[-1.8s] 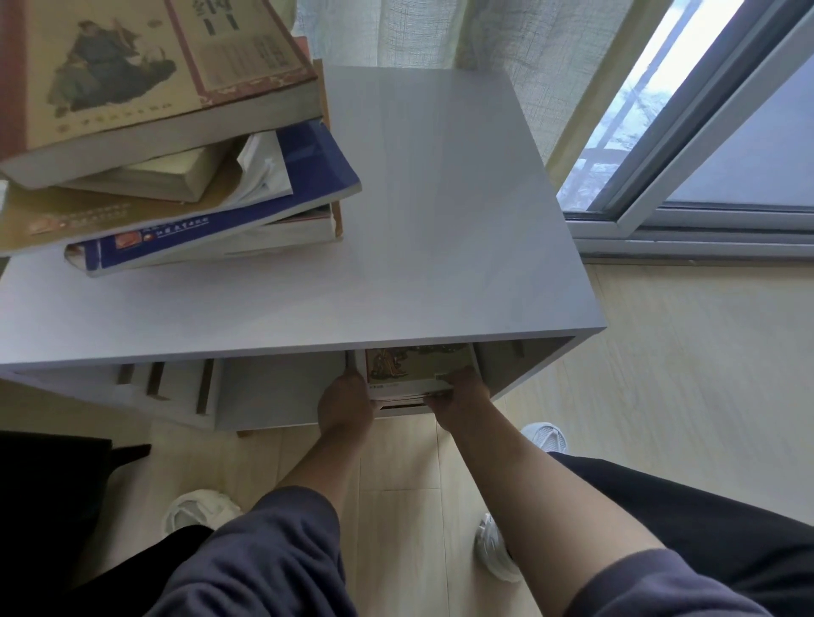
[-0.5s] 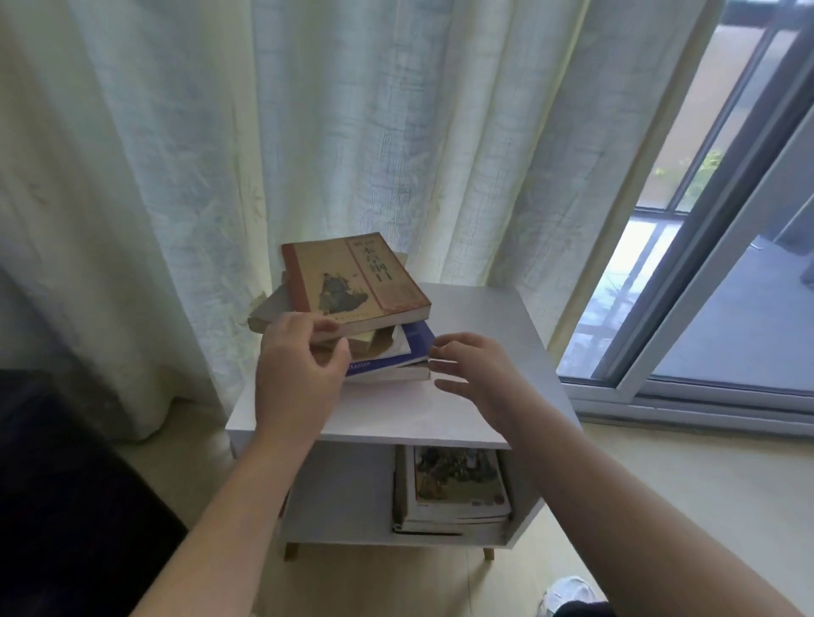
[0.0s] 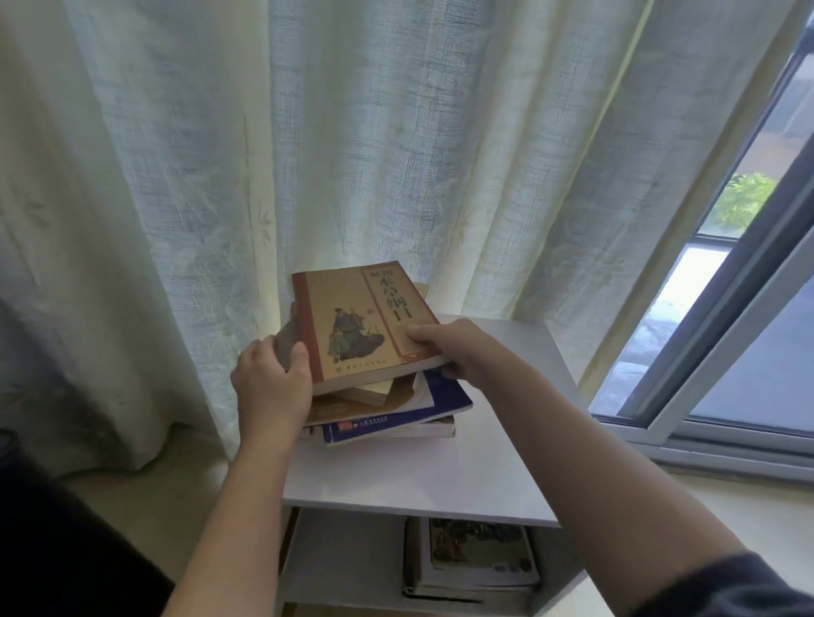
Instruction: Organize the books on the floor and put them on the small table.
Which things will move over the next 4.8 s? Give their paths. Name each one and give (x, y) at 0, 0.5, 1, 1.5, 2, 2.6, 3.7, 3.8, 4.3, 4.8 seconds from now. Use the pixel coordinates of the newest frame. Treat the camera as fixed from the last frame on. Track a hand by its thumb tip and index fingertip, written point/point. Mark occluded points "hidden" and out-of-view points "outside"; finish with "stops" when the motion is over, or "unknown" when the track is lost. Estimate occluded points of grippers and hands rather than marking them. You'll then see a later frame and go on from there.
tan book with red spine and robed figure: (365, 322) (478, 340) (530, 371) (557, 315) (606, 345) (591, 388) (612, 397) (618, 397) (625, 403) (615, 409)
thick pale green and gray book: (293, 346) (330, 335) (319, 338) (379, 297) (450, 346) (541, 294) (565, 295) (569, 292) (584, 294) (498, 407)
left hand: (296, 338)/(273, 333) (298, 348)/(272, 362) (283, 330)/(257, 330) (374, 330)/(341, 312) (522, 388)/(497, 356) (531, 404)/(517, 354) (550, 414)/(529, 374) (551, 409)/(526, 373) (552, 415)/(526, 380) (518, 399)/(501, 386)
right hand: (406, 328)/(413, 337) (521, 367)/(513, 366) (571, 401)/(556, 399) (592, 373)/(557, 348) (622, 389)/(607, 365) (587, 431)/(601, 390) (591, 436)/(591, 404) (595, 432)/(594, 398) (612, 443)/(590, 404) (614, 406)/(591, 421)

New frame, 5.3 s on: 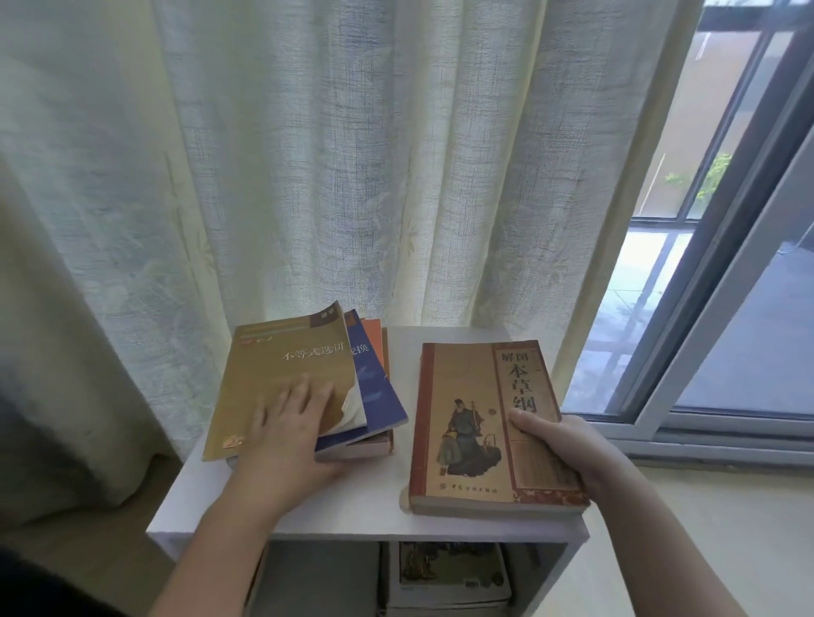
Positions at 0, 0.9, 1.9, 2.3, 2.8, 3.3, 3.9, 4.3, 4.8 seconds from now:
tan book with red spine and robed figure: (490, 424) (394, 389) (394, 389) (394, 389) (394, 389) (394, 389) (394, 389) (394, 389) (430, 369)
thin ochre and blue textbooks: (286, 379) (391, 396) (486, 428) (422, 442) (422, 442) (422, 442) (422, 442) (422, 442) (497, 487)
thin brown textbook with green corner: hidden hidden (373, 377) (373, 377) (373, 377) (352, 362) (422, 366) (510, 428) (492, 415)
orange and gray physics book: (371, 343) (371, 343) (371, 343) (371, 343) (325, 383) (310, 383) (310, 401) stops
left hand: (352, 448)/(329, 369) (401, 457)/(412, 433) (378, 428)/(369, 402) (301, 403)/(274, 396) (268, 400)/(271, 413) (283, 389)/(256, 409) (291, 401)/(241, 408) (437, 395)/(420, 374) (433, 395)/(438, 406)
right hand: (506, 414)/(508, 425) (481, 366)/(445, 389) (534, 413)/(541, 377) (421, 381)/(439, 334) (337, 405)/(369, 374) (351, 365)/(338, 375) (456, 346)/(457, 332) (550, 434)/(552, 422) (528, 426)/(525, 411)

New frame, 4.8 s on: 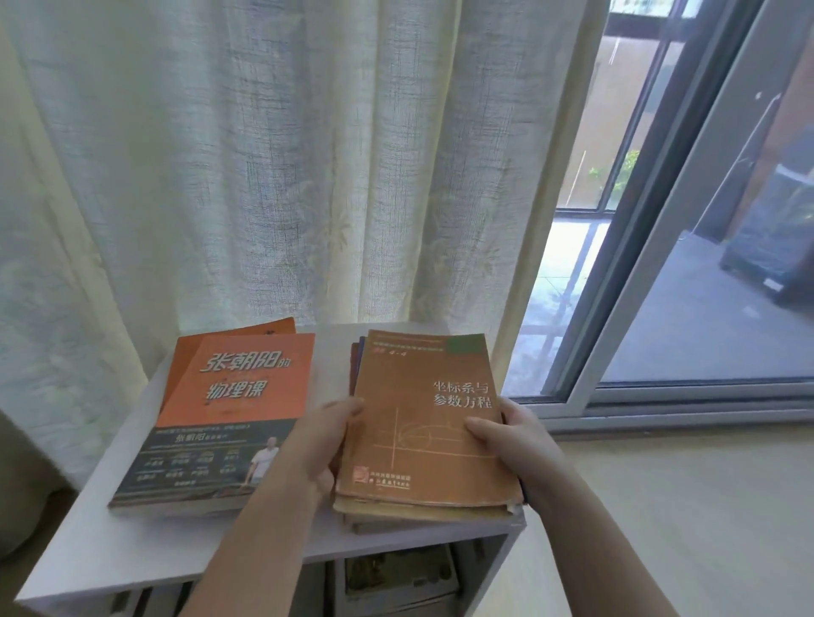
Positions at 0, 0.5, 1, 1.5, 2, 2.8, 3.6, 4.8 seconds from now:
tan book with red spine and robed figure: (355, 375) (367, 349) (352, 349) (433, 297) (438, 291) (449, 296) (487, 400) (468, 436)
thick pale green and gray book: hidden hidden (432, 286) (441, 282) (441, 281) (440, 283) (466, 277) (427, 294)
thin ochre and blue textbooks: (420, 510) (389, 334) (376, 351) (452, 294) (474, 277) (555, 285) (200, 217) (531, 272)
thin brown textbook with green corner: (426, 417) (450, 395) (457, 397) (442, 402) (442, 399) (455, 410) (242, 393) (443, 275)
left hand: (368, 398)/(374, 409) (407, 400)/(386, 368) (401, 419)/(370, 358) (404, 404)/(371, 359) (367, 292)/(362, 287) (391, 363)/(352, 343) (144, 352)/(106, 359) (377, 387)/(350, 331)
right hand: (466, 421)/(462, 406) (475, 396)/(461, 398) (479, 424)/(471, 384) (467, 414)/(474, 366) (466, 420)/(465, 373) (466, 419)/(472, 367) (481, 403)/(495, 362) (461, 424)/(480, 359)

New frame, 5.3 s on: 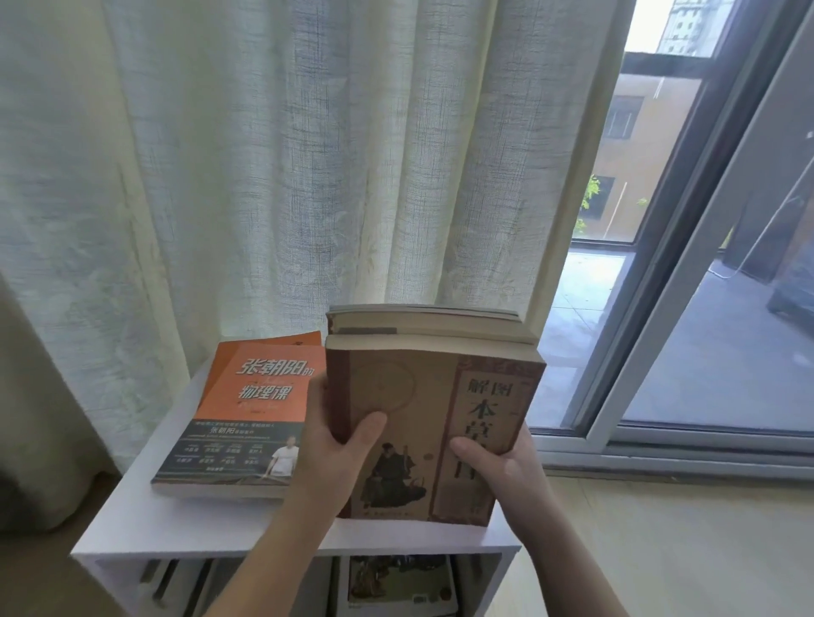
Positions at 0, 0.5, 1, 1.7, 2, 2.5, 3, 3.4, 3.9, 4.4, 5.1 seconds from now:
tan book with red spine and robed figure: (429, 433) (431, 432) outside outside outside outside (249, 616) (264, 580) (241, 584) (255, 588) (255, 588)
thick pale green and gray book: (430, 323) (433, 307) (352, 460) hidden hidden hidden hidden hidden hidden hidden hidden
orange and gray physics book: (244, 413) (244, 413) (244, 413) (244, 413) (244, 413) (244, 413) (244, 413) (244, 413) (244, 413) (244, 413) (282, 432)
orange book with black calligraphy: (226, 356) (226, 356) (226, 356) (226, 356) (226, 356) (226, 356) (226, 356) (226, 356) (226, 356) (226, 356) (235, 387)
left hand: (390, 408)/(356, 366) (391, 440)/(361, 410) outside outside outside outside outside (248, 592)/outside outside (185, 467)/(174, 447) (250, 441)/(254, 443)
right hand: (448, 445)/(461, 405) (443, 467)/(459, 424) outside/(386, 612) outside outside outside outside outside (298, 602)/(291, 604) (326, 487)/(316, 484) (335, 436)/(329, 442)

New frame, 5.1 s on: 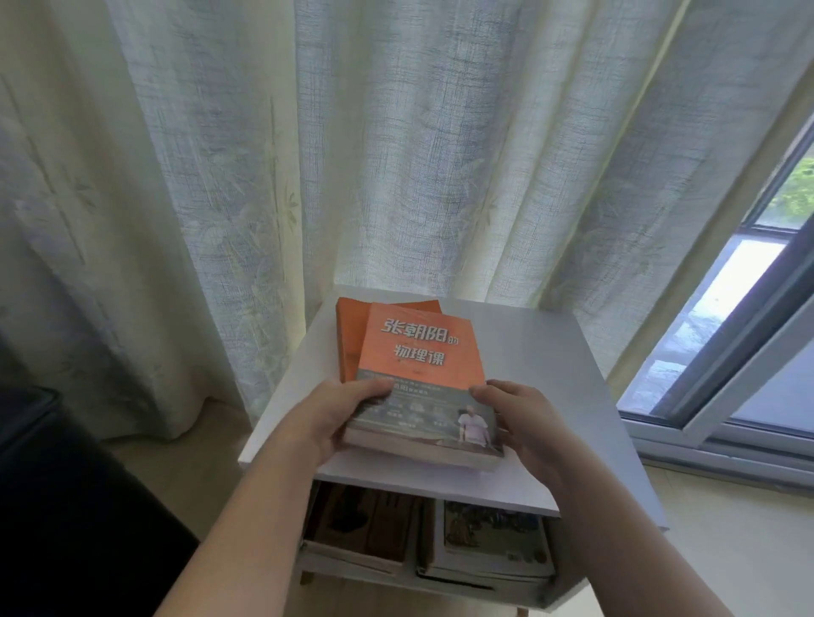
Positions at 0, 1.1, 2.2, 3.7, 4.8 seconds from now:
orange and gray physics book: (422, 379) (501, 378) (385, 350) (358, 330) (358, 328)
orange book with black calligraphy: (354, 333) (505, 288) (513, 401) (497, 408) (476, 391)
left hand: (394, 384)/(391, 387) (481, 369)/(441, 326) (363, 337)/(359, 348) (399, 385)/(387, 327) (480, 423)/(449, 367)
right hand: (471, 390)/(463, 395) (526, 387)/(545, 344) (560, 374)/(554, 375) (544, 382)/(538, 390) (509, 397)/(536, 368)

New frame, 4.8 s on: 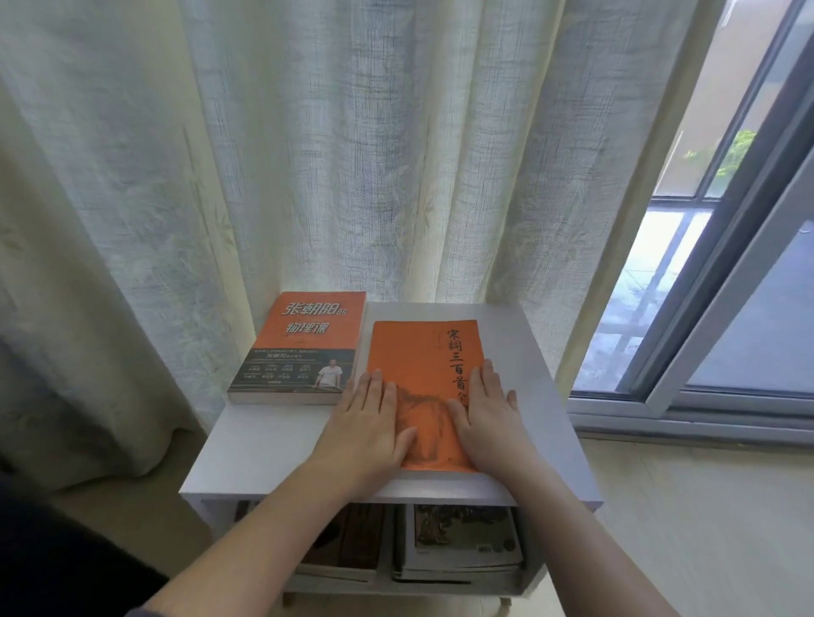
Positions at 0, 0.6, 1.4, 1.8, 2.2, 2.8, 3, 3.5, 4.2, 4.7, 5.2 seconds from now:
left hand: (415, 424)/(391, 371) (406, 414)/(383, 366) (423, 429)/(385, 378) (393, 471)/(384, 411) (390, 395)/(389, 366) (377, 349)/(379, 322) (325, 463)/(334, 417) outside outside outside outside
right hand: (451, 394)/(477, 363) (448, 398)/(479, 361) (443, 419)/(467, 380) (459, 470)/(470, 416) (436, 394)/(440, 368) (438, 350)/(443, 325) (439, 452)/(437, 410) unknown

